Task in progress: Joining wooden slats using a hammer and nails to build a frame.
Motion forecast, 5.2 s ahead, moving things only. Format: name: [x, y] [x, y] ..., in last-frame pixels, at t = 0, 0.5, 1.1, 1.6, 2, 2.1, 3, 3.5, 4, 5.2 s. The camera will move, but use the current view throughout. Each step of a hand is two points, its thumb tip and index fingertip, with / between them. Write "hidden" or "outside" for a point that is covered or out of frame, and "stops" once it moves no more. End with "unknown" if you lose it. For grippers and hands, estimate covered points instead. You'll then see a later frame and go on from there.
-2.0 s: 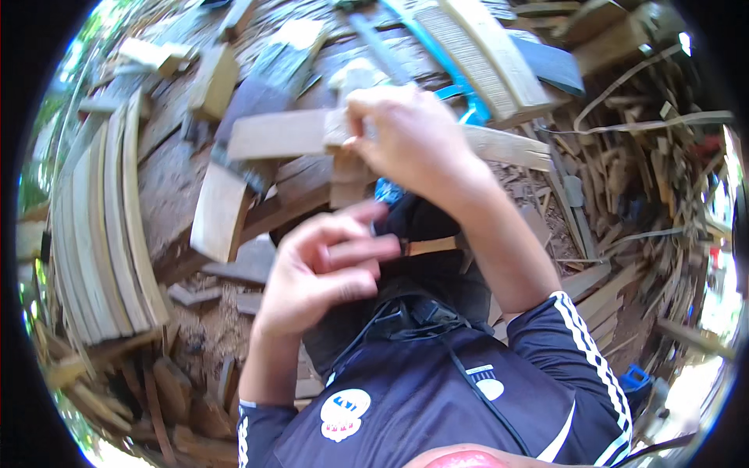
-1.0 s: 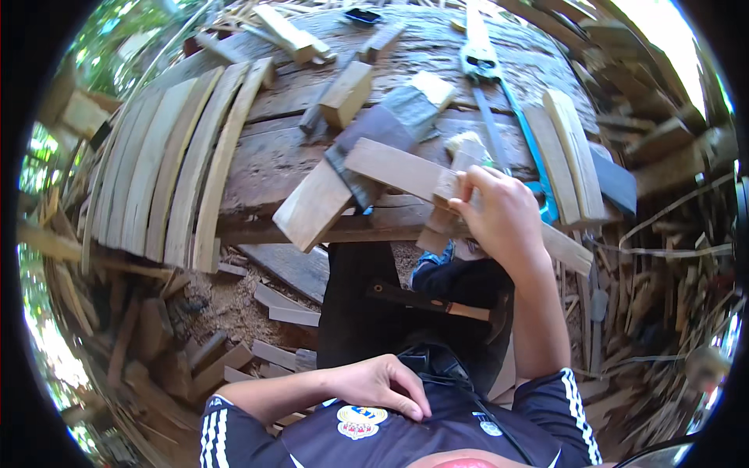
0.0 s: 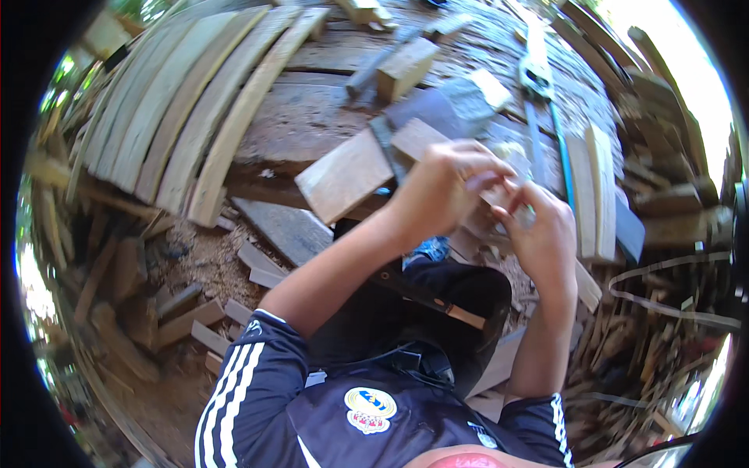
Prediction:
crossed wooden slat assembly: [486, 205] [491, 195] [490, 205] [506, 199] [503, 198] [503, 197] [507, 196] [511, 196] [505, 194] [507, 203]
claw hammer: [445, 308] [445, 308] [445, 308] [445, 308] [440, 303] [445, 308] [512, 370] [543, 291] [533, 267] [533, 271]
left hand: [494, 180]/[506, 174] [490, 173]/[499, 156] [486, 186]/[497, 172] [491, 178]/[496, 172] [483, 178]/[489, 168] [485, 180]/[492, 169] [488, 175]/[495, 165] [495, 177]/[503, 137] [491, 178]/[497, 150] [481, 189]/[506, 163]
right hand: [499, 210]/[518, 206] [503, 204]/[510, 203] [501, 204]/[506, 201] [460, 278]/[467, 267] [439, 316]/[443, 297] [449, 320]/[452, 301] [498, 383]/[526, 364] [530, 297]/[524, 288] [535, 264]/[549, 217] [527, 276]/[543, 229]

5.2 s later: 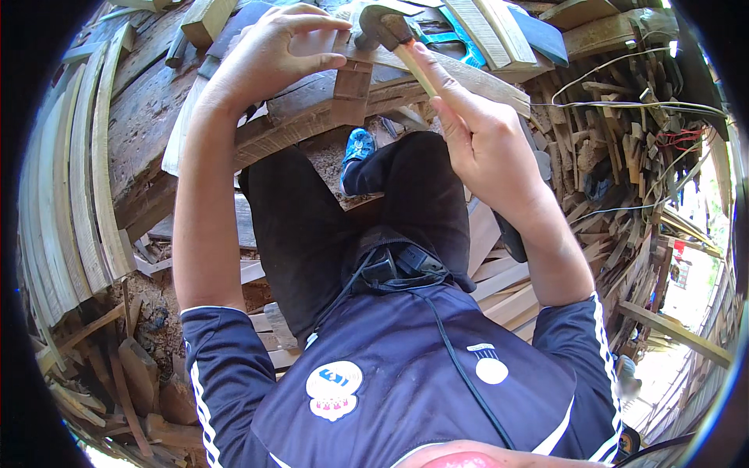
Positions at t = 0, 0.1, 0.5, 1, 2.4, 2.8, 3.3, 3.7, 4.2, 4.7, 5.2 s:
claw hammer: [435, 96] [435, 96] [444, 87] [457, 86] [433, 78] [462, 73] [525, 75] [539, 66] [429, 77] [513, 56] [508, 54]
left hand: [340, 57]/[351, 19] [342, 59]/[348, 22] [341, 62]/[338, 31] [343, 65]/[340, 32] [337, 62]/[326, 33] [345, 69]/[340, 33] [340, 64]/[332, 30] [341, 62]/[332, 28] [333, 66]/[322, 37] [342, 64]/[336, 33] [342, 62]/[335, 29]
right hand: [436, 107]/[417, 47] [435, 107]/[416, 46] [442, 87]/[420, 33] [456, 85]/[439, 29] [432, 87]/[413, 32] [462, 77]/[444, 45] [480, 74]/[464, 25] [494, 56]/[487, 16] [443, 89]/[413, 60] [492, 58]/[469, 26] [471, 70]/[453, 50]

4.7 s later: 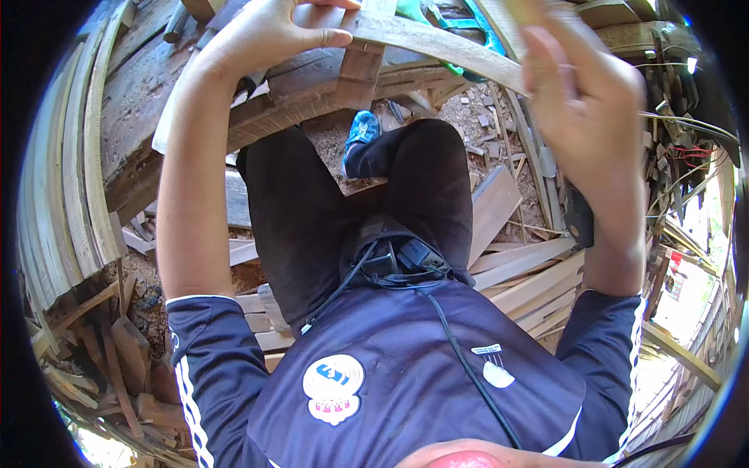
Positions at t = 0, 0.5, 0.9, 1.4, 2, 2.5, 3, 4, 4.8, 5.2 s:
crossed wooden slat assembly: [390, 30] [395, 28] [402, 27] [394, 39] [387, 51] [385, 38] outside [557, 156] outside outside
claw hammer: [544, 53] [538, 50] [524, 54] [519, 10] [490, 21] stops
panel of curved wooden slats: [66, 152] [66, 152] [66, 152] [66, 152] [66, 152] [66, 152] [66, 152] [66, 152] [66, 152] [37, 181]
left hand: [357, 42]/[352, 9] [356, 39]/[351, 5] [350, 38]/[350, 5] [342, 56]/[348, 13] [337, 65]/[347, 21] [295, 64]/[316, 17] [444, 74]/[380, 24] [356, 198]/[365, 168] [120, 191]/[90, 180] [98, 194]/[81, 183]
right hand: [524, 52]/[502, 14] [499, 62]/[482, 38] [484, 64]/[466, 29] [495, 8]/outside [442, 78]/[435, 29] [495, 73]/[505, 36] [484, 126]/[476, 91] [544, 185]/[529, 161] [433, 60]/[431, 59] [400, 44]/[407, 43]

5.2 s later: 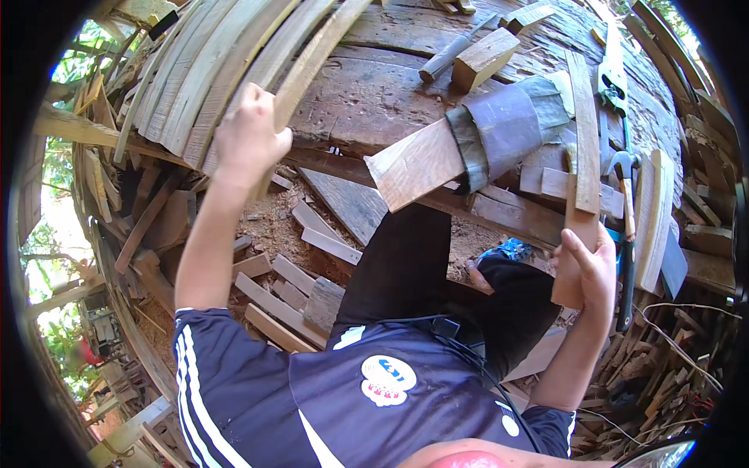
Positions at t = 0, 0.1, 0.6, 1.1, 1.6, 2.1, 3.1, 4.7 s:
crossed wooden slat assembly: [586, 181] [584, 175] [590, 165] [576, 160] [576, 160] [576, 160] [576, 160] [505, 241]
panel of curved wooden slats: [228, 64] [208, 67] [135, 78] [150, 85] [235, 24] [249, 35] [265, 58] [265, 58]
left hand: [275, 128]/[265, 103] [248, 111]/[240, 86] [156, 79]/[160, 36] [174, 114]/[184, 62] [217, 123]/[234, 71] [234, 134]/[252, 82] [533, 252]/[521, 235] [433, 239]/[423, 236]
right hand: [566, 229]/[570, 223] [563, 230]/[572, 220] [594, 203]/[619, 189] [287, 88]/[273, 82] [259, 100]/[263, 101] [305, 132]/[305, 129] [570, 275]/[577, 264] [635, 256]/[640, 255]

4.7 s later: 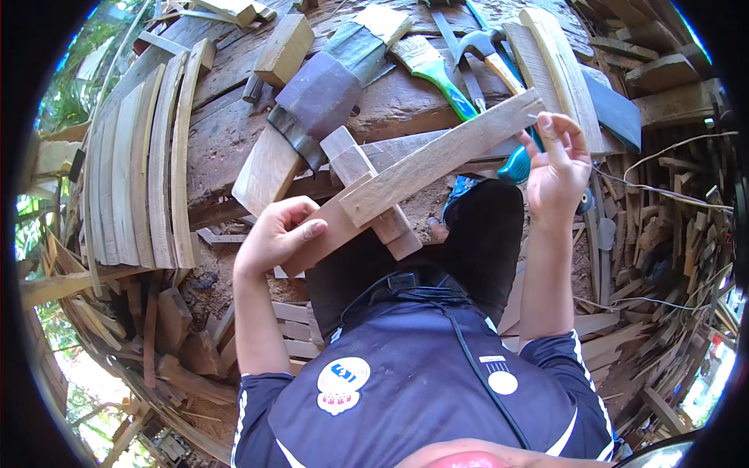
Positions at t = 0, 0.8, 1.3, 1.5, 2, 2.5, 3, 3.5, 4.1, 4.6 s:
crossed wooden slat assembly: [386, 190] [391, 124] [381, 123] [381, 123] [391, 117] [393, 120] [403, 116] [399, 109] [409, 112] [398, 119]
claw hammer: [513, 84] [513, 84] [513, 84] [513, 84] [513, 84] [513, 84] [513, 84] [534, 102] [656, 147] [487, 167]
small metal nail: [534, 117] [462, 123] [386, 112] [375, 106] [371, 115] [375, 114] [379, 113] [374, 109] [387, 110] [378, 113]
left hand: [321, 226]/[318, 227] [313, 141]/[307, 130] [372, 151]/[355, 112] [375, 149]/[359, 110] [372, 124]/[367, 85] [367, 126]/[368, 90] [373, 119]/[374, 105] [366, 116]/[367, 105] [376, 120]/[380, 105] [377, 119]/[380, 103]
right hand: [544, 121]/[551, 116] [464, 133]/[468, 117] [398, 121]/[394, 107] [386, 114]/[383, 99] [377, 120]/[373, 105] [379, 128]/[378, 113] [542, 126]/[555, 106] [537, 120]/[556, 91] [638, 143]/[639, 110] [450, 130]/[452, 123]

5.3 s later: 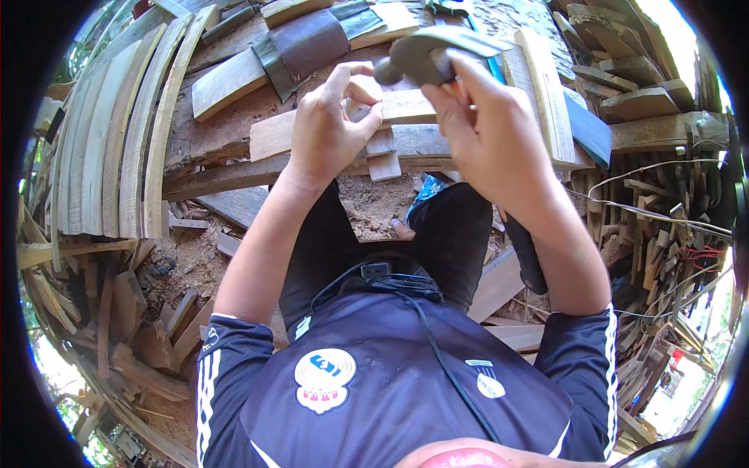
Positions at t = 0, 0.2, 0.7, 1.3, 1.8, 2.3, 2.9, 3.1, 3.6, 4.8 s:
crossed wooden slat assembly: [400, 108] [398, 113] [396, 109] [392, 109] [393, 109] [398, 113] [397, 108] [402, 112] [400, 113] [477, 165]
claw hammer: [474, 129] [457, 140] [474, 153] [473, 149] [464, 146] [461, 133] [492, 109] [456, 129] [477, 127] [543, 304]
left hand: [380, 104]/[373, 73] [382, 107]/[373, 81] [365, 129]/[346, 90] [369, 126]/[355, 96] [378, 123]/[371, 95] [383, 119]/[372, 98] [382, 121]/[369, 99] [384, 122]/[374, 98] [373, 131]/[368, 99] [504, 439]/[535, 417]
right hand: [429, 93]/[438, 86] [424, 110]/[434, 103] [447, 128]/[458, 120] [441, 131]/[455, 120] [438, 131]/[450, 122] [425, 107]/[435, 90] [457, 86]/[465, 75] [429, 111]/[438, 95] [437, 101]/[438, 67] [555, 248]/[554, 224]

